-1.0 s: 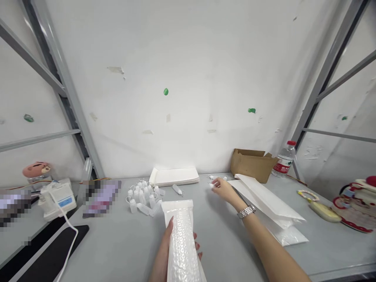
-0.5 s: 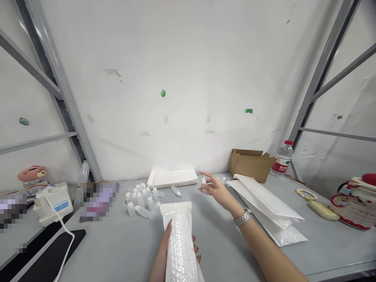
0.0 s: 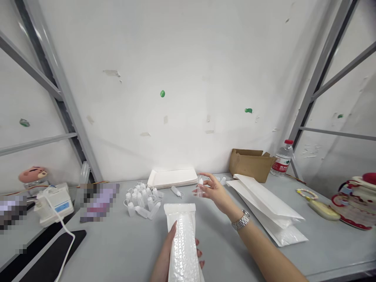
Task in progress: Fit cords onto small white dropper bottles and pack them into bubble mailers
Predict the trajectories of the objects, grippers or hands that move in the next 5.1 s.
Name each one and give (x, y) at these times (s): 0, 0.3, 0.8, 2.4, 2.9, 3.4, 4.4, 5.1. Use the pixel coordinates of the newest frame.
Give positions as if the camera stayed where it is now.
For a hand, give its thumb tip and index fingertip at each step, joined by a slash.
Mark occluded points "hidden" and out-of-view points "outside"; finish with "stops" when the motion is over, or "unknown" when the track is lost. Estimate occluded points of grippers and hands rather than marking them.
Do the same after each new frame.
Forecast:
white bubble mailer: (184, 248) (186, 248) (187, 248) (185, 250) (185, 230) (177, 205) (173, 227) (194, 239)
small white dropper bottle: (200, 186) (188, 198) (186, 201) hidden hidden hidden hidden hidden
left hand: (177, 220)/(193, 235) (179, 220)/(197, 239) (180, 221)/(198, 237) (182, 226)/(198, 247) (174, 209)/(188, 217) (182, 202)/(165, 188) (181, 215)/(174, 201) (178, 210)/(178, 208)
right hand: (201, 184)/(200, 174) (191, 195)/(191, 184) (186, 202)/(186, 190) (182, 218)/(180, 230) (194, 195)/(187, 181) (194, 226)/(179, 194) (194, 201)/(188, 195) (182, 278)/(177, 228)

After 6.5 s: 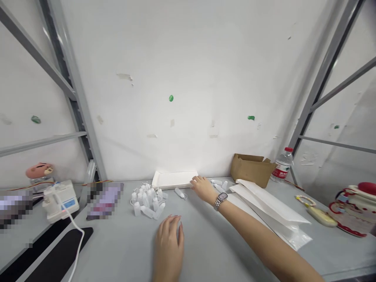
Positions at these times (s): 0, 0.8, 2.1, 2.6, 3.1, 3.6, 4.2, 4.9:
white bubble mailer: (175, 178) (176, 177) (159, 186) (144, 231) (168, 244) (173, 245) (181, 245) (172, 247)
left hand: (180, 226)/(182, 218) (181, 228)/(182, 217) (171, 217)/(152, 202) (133, 214)/(140, 207) (160, 221)/(181, 223) (164, 221)/(187, 229) (173, 224)/(196, 237) (170, 228)/(179, 228)
right hand: (193, 187)/(192, 185) (192, 177)/(192, 180) (200, 187)/(199, 190) (185, 192)/(187, 196) (193, 188)/(193, 193) (194, 190)/(195, 195) (189, 200)/(193, 207) (214, 183)/(214, 182)

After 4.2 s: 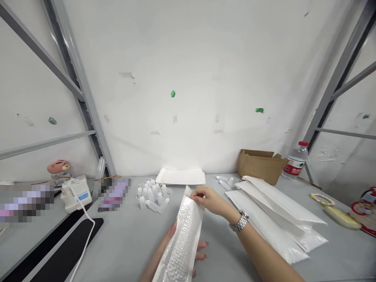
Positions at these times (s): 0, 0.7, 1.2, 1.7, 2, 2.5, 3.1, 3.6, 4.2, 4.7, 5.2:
white bubble mailer: (182, 239) (174, 239) (176, 236) (178, 235) (179, 236) (177, 237) (178, 237) (179, 236) (176, 237) (180, 235) (178, 244)
small white dropper bottle: (224, 185) (220, 179) (215, 171) hidden hidden hidden hidden hidden hidden hidden hidden
small white dropper bottle: (231, 182) (231, 182) (231, 182) (231, 182) (231, 182) (223, 178) (215, 174) (189, 191) hidden hidden hidden
left hand: (175, 218)/(199, 232) (172, 221)/(183, 223) (177, 225)/(188, 229) (177, 228)/(190, 232) (179, 228)/(193, 236) (179, 225)/(190, 231) (180, 226)/(193, 233) (180, 228)/(196, 236) (178, 226)/(192, 233) (177, 217)/(190, 218) (174, 217)/(180, 219)
right hand: (191, 195)/(195, 203) (219, 179)/(218, 178) (216, 175)/(217, 168) (183, 199)/(187, 209) (195, 185)/(186, 195) (229, 182)/(228, 182) (214, 173)/(213, 167) (187, 193)/(190, 176) (181, 199)/(189, 214) (185, 200)/(183, 207) (187, 208)/(179, 203)

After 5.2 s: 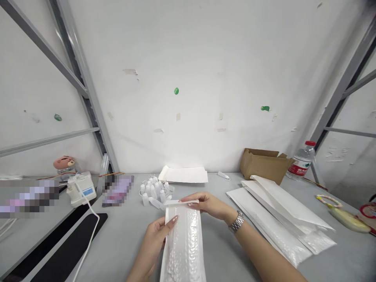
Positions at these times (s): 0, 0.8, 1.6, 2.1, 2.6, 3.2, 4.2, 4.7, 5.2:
white bubble mailer: (184, 243) (184, 247) (259, 226) (252, 225) stops
white bubble mailer: (184, 174) (184, 174) (184, 174) (184, 174) (182, 172) (161, 228) (168, 237) (172, 237) (175, 239)
small white dropper bottle: (223, 175) (223, 175) (223, 175) (223, 175) (223, 175) (223, 175) (218, 173) (191, 193) (188, 199)
left hand: (177, 215)/(183, 217) (171, 210)/(174, 209) (168, 213)/(170, 211) (170, 214)/(172, 213) (171, 217)/(173, 215) (155, 213)/(152, 200) (163, 219)/(178, 216) (172, 215)/(185, 219) (176, 222)/(189, 226)
right hand: (190, 206)/(182, 201) (195, 201)/(198, 210) (235, 188)/(233, 192) (216, 180)/(217, 180) (203, 175)/(201, 179) (190, 280)/(192, 279) (218, 175)/(219, 176) (189, 195)/(188, 193) (192, 199)/(189, 198)

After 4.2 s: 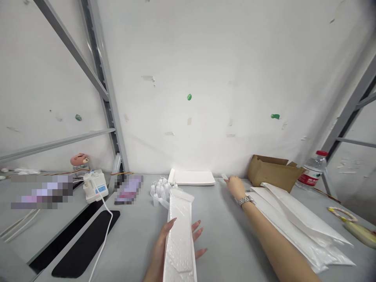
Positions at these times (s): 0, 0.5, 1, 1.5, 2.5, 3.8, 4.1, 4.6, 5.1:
white bubble mailer: (180, 237) (186, 237) (190, 239) (190, 242) (177, 236) (177, 237) stops
small white dropper bottle: (225, 178) (202, 196) (199, 202) hidden hidden hidden hidden hidden hidden
small white dropper bottle: hidden hidden hidden hidden hidden (175, 191) (183, 183) (180, 194) hidden
left hand: (175, 220)/(187, 218) (183, 216)/(196, 222) (188, 223)/(201, 229) (188, 221)/(201, 226) (172, 215)/(188, 214) (176, 216)/(186, 219) (175, 216)/(186, 219) (172, 215)/(185, 217) (171, 215)/(184, 216)
right hand: (226, 180)/(227, 181) (201, 198)/(199, 196) (205, 202)/(200, 201) (194, 202)/(195, 212) (180, 174)/(183, 180) (175, 185)/(173, 185) (182, 174)/(179, 177) (176, 184)/(176, 190) (175, 202)/(183, 201)

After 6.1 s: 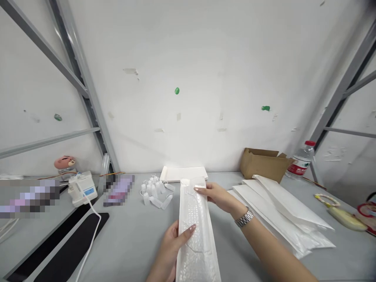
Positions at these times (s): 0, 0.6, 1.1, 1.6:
white bubble mailer: (196, 231) (198, 240) (196, 247) (251, 199)
left hand: (196, 226)/(196, 218) (197, 229)/(199, 226) (188, 215)/(190, 222) (183, 211)/(191, 213)
right hand: (196, 188)/(194, 188) (201, 204)/(193, 199) (196, 212)/(192, 202) (249, 162)/(252, 173)

